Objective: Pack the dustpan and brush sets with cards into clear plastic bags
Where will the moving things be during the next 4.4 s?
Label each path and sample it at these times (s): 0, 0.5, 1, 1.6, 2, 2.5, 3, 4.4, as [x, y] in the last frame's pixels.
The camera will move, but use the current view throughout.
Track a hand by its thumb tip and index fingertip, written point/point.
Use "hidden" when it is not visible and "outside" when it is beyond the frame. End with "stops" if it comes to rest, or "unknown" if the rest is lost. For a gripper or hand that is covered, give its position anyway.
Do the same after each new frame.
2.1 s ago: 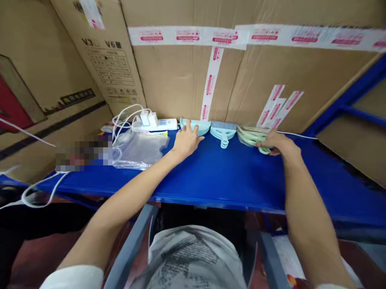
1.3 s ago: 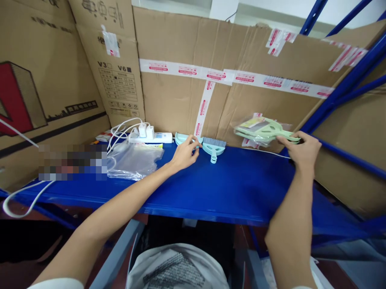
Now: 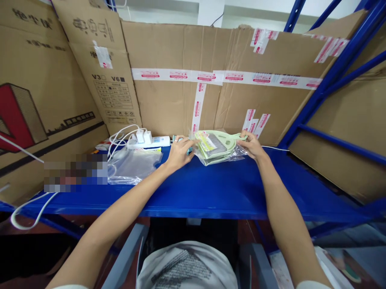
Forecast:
green dustpan: [216, 144] [215, 146] [218, 142] [220, 144] [226, 137] [245, 147] [242, 153] [242, 153]
green dustpan: [216, 157] [215, 158] [218, 155] [218, 158] [223, 152] [243, 153] [242, 158] [242, 158]
green brush with grey bristles: [221, 141] [220, 142] [223, 140] [224, 141] [228, 136] [247, 145] [244, 151] [244, 151]
green brush with grey bristles: [216, 154] [216, 155] [221, 152] [220, 155] [225, 148] hidden hidden hidden
clear plastic bags: [214, 147] [214, 149] [217, 146] [218, 148] [223, 143] [241, 146] [236, 149] [236, 149]
yellow and white label cards: [204, 142] [203, 144] [202, 140] [200, 144] [201, 140] [198, 141] [207, 169] [195, 164]
left hand: [192, 148]/[201, 138] [193, 150]/[203, 143] [193, 149]/[203, 142] [195, 149]/[202, 146] [194, 144]/[195, 146] [192, 151]/[189, 152] [197, 169]/[209, 161] [152, 154]/[156, 150]
right hand: [235, 142]/[244, 140] [234, 143]/[244, 140] [236, 140]/[246, 138] [240, 140]/[248, 139] [243, 134]/[255, 136] [259, 145]/[270, 146] [247, 139]/[251, 141] [206, 164]/[202, 164]

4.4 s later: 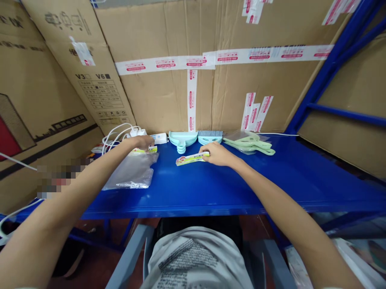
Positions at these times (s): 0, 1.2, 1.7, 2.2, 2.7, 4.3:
yellow and white label cards: [192, 159] [202, 162] [198, 164] [199, 161] [196, 160] [151, 150]
yellow and white label cards: [148, 149] [184, 173] [184, 170] [196, 166] [193, 164] [151, 152]
left hand: [148, 153]/[153, 148] [194, 161]/[214, 148] [199, 164]/[206, 154] [189, 163]/[190, 155] [184, 161]/[185, 164] [142, 151]/[144, 149]
right hand: [205, 158]/[200, 158] [213, 158]/[210, 159] [207, 158]/[204, 158] [216, 163]/[210, 162] [211, 160]/[207, 156] [208, 142]/[209, 145]

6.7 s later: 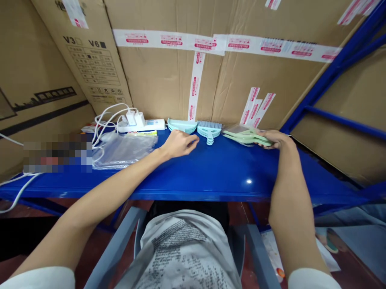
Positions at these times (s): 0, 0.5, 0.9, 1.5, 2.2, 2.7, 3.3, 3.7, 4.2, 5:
green dustpan: [244, 135] [236, 93] [209, 117] [201, 133] [195, 142] [197, 136] [212, 139] [215, 140] [221, 140] [224, 151]
green dustpan: [243, 140] [229, 112] hidden hidden hidden hidden [190, 130] [193, 130] [198, 129] [202, 134]
green brush with grey bristles: [246, 132] [240, 94] [212, 118] [204, 132] [196, 140] [198, 134] [211, 139] [214, 139] [221, 138] [222, 148]
green brush with grey bristles: hidden hidden hidden hidden hidden hidden [191, 130] [194, 129] [198, 127] [202, 130]
clear plastic bags: [239, 132] [229, 95] [207, 117] [198, 132] [194, 143] [196, 135] [205, 123] [211, 119] [218, 115] [225, 106]
left hand: [195, 141]/[196, 142] [188, 118]/[190, 113] [186, 117]/[183, 103] [182, 110]/[176, 95] [190, 126]/[187, 122] [187, 117]/[184, 116] [192, 146]/[194, 106] [198, 142]/[191, 113] [197, 146]/[192, 120] [205, 148]/[198, 131]
right hand: [255, 133]/[258, 134] [256, 104]/[258, 107] [228, 117]/[230, 118] [216, 118]/[222, 117] [197, 118]/[202, 108] [213, 127]/[217, 127] [220, 104]/[220, 102] [225, 102]/[226, 97] [235, 114]/[238, 112] [236, 102]/[242, 95]

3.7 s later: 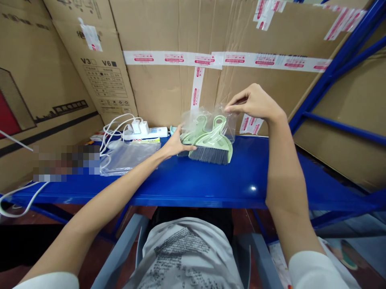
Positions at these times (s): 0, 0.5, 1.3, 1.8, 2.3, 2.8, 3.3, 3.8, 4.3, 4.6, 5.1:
green dustpan: [213, 147] [220, 147] [223, 157] [217, 176] [230, 160] stops
green dustpan: [193, 138] [198, 137] [202, 142] [207, 150] [212, 156] stops
green brush with grey bristles: [213, 146] [220, 146] [221, 155] [216, 173] [229, 158] stops
green brush with grey bristles: [194, 137] [198, 135] [201, 138] [206, 146] [217, 153] stops
clear plastic bags: [209, 128] [216, 124] [222, 118] [233, 106] [243, 96] [238, 92] [170, 116] [133, 146] [131, 147] [128, 154] [132, 155]
left hand: [198, 149]/[191, 122] [198, 153]/[193, 129] [205, 155]/[198, 139] [208, 154]/[206, 145] [219, 153]/[215, 153] [221, 128]/[218, 139] [156, 106]/[152, 100] [128, 135]/[128, 128] [134, 132]/[129, 124] [126, 134]/[121, 126] [128, 173]/[125, 157]
right hand: [222, 113]/[223, 108] [231, 123]/[235, 121] [231, 113]/[238, 106] unknown

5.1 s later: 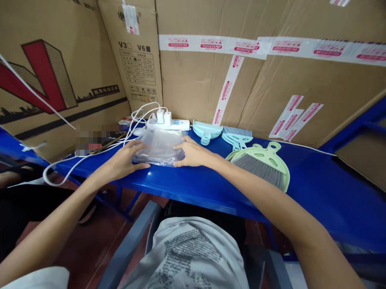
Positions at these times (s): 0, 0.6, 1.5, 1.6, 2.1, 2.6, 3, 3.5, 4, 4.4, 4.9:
green dustpan: [264, 167] [264, 167] [264, 167] [256, 166] [241, 128] [215, 113] [228, 125] [235, 140] [206, 98] [207, 110] [211, 112]
green dustpan: [237, 156] [237, 156] [237, 156] [237, 156] [237, 156] [237, 156] [269, 169] [239, 149] [201, 90] [203, 100] [207, 103]
green brush with grey bristles: [263, 165] [263, 165] [263, 165] [257, 163] [254, 161] [250, 160] [273, 165] [250, 141] [270, 159] [286, 172] [288, 176]
green brush with grey bristles: [258, 160] [258, 160] [258, 160] [258, 160] [258, 160] [258, 160] [270, 170] [247, 146] [271, 163] [288, 176] [289, 180]
left hand: [152, 164]/[150, 146] [162, 150]/[164, 133] [228, 158]/[229, 161] [241, 156]/[244, 157] [212, 118]/[221, 115] [198, 112]/[206, 112] [216, 124]/[221, 121] [234, 133]/[237, 136] [185, 97]/[189, 105] [188, 102]/[191, 108] [192, 104]/[196, 109]
right hand: [174, 167]/[172, 148] [160, 151]/[163, 136] [255, 158]/[261, 157] [257, 153]/[259, 155] unknown

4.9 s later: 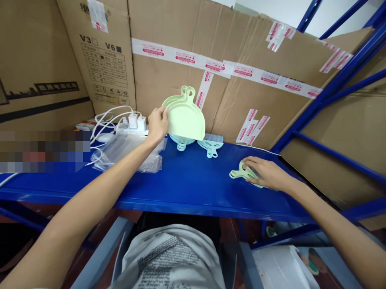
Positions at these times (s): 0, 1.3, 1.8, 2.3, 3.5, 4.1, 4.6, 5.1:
green dustpan: [185, 119] [184, 118] [184, 120] [186, 121] [186, 161] [202, 114] [186, 125] [182, 129]
green dustpan: [182, 110] [178, 108] [181, 109] [184, 111] [195, 174] [188, 117] [181, 128] [183, 132]
green brush with grey bristles: [249, 173] [209, 139] stops
green brush with grey bristles: [249, 177] [207, 142] stops
left hand: [167, 109]/[171, 115] [163, 109]/[168, 115] [165, 110]/[170, 114] [166, 111]/[172, 115] [196, 143]/[189, 144] [176, 130]/[174, 127] [179, 138]/[179, 130] [176, 136]/[177, 128]
right hand: [247, 177]/[242, 171] [211, 146]/[207, 142] [207, 155]/[205, 149] [206, 153]/[203, 150] [222, 145]/[211, 143] [219, 130]/[220, 126] [180, 132]/[183, 131] [179, 142]/[182, 136]

